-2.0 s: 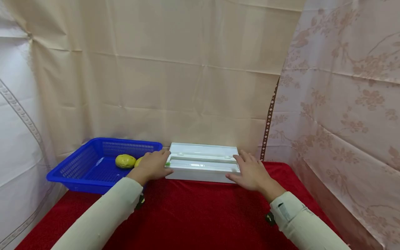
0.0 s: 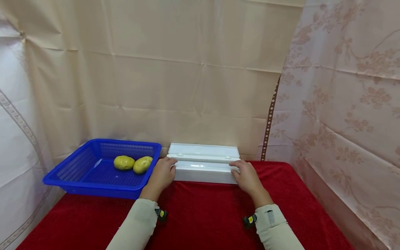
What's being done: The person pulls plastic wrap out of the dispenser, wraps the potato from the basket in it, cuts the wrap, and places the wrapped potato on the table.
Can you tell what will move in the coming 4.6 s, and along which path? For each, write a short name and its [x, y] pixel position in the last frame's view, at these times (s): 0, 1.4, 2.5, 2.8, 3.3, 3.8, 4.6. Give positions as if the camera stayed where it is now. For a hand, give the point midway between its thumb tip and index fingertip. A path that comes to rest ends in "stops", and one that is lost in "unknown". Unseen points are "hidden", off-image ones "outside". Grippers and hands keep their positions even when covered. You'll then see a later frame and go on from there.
left hand: [177, 164] [178, 167] [176, 163] [176, 164] [175, 165] [174, 163] [171, 157]
right hand: [232, 168] [232, 167] [235, 165] [236, 165] [236, 164] [237, 162] [240, 159]

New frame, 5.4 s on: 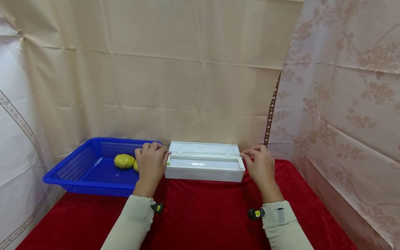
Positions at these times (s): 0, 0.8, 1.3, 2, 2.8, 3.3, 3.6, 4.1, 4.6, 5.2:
clear plastic wrap: [205, 159] [205, 157] [205, 155] [206, 154] [207, 152] [207, 152] [207, 151] [208, 151] [208, 152] [209, 157]
left hand: [169, 151] [167, 148] [166, 146] [165, 143] [163, 140] [161, 138] [160, 138] [158, 138] [156, 139] [154, 147]
right hand: [243, 154] [246, 152] [248, 150] [252, 147] [257, 145] [261, 144] [263, 143] [267, 143] [272, 145] [279, 153]

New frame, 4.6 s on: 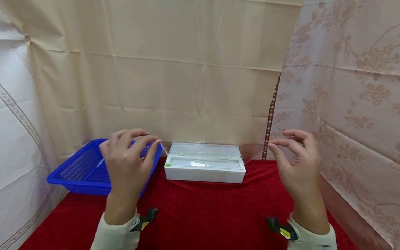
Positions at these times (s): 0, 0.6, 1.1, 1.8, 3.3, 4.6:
clear plastic wrap: [209, 151] [210, 157] [209, 164] [209, 170] [207, 207] [205, 211]
left hand: [157, 139] [155, 147] [155, 160] [155, 174] [159, 232] [162, 236]
right hand: [271, 145] [278, 152] [278, 165] [279, 181] [259, 232] [250, 241]

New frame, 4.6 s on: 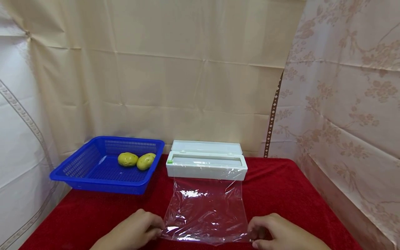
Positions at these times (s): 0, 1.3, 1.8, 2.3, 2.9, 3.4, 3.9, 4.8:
left hand: [164, 234] [165, 237] [164, 213] [159, 181] [153, 153] [150, 140] [147, 142] [147, 160]
right hand: [252, 239] [235, 204] stops

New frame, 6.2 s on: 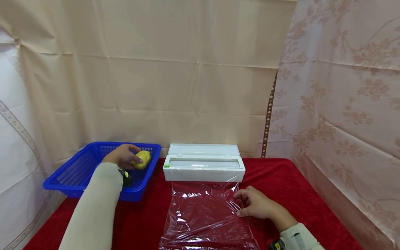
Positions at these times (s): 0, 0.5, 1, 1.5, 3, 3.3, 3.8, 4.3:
yellow potato: [142, 160] [139, 144] [146, 151] [161, 162] [205, 216] [207, 220] [207, 220] [204, 218]
left hand: [141, 158] [139, 141] [144, 150] [156, 162] [204, 210] [205, 214] [204, 214] [200, 214]

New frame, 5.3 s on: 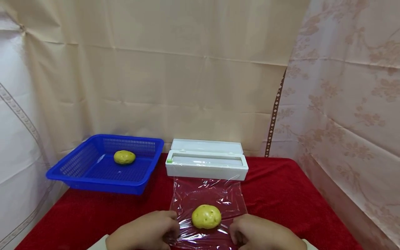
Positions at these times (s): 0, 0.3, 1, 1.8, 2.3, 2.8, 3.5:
clear plastic wrap: [208, 211] [207, 210] [207, 206] stops
left hand: [173, 246] [173, 247] [174, 234] [174, 215] stops
right hand: [235, 249] [236, 249] [238, 241] [235, 219] [233, 215] [228, 216] [231, 220]

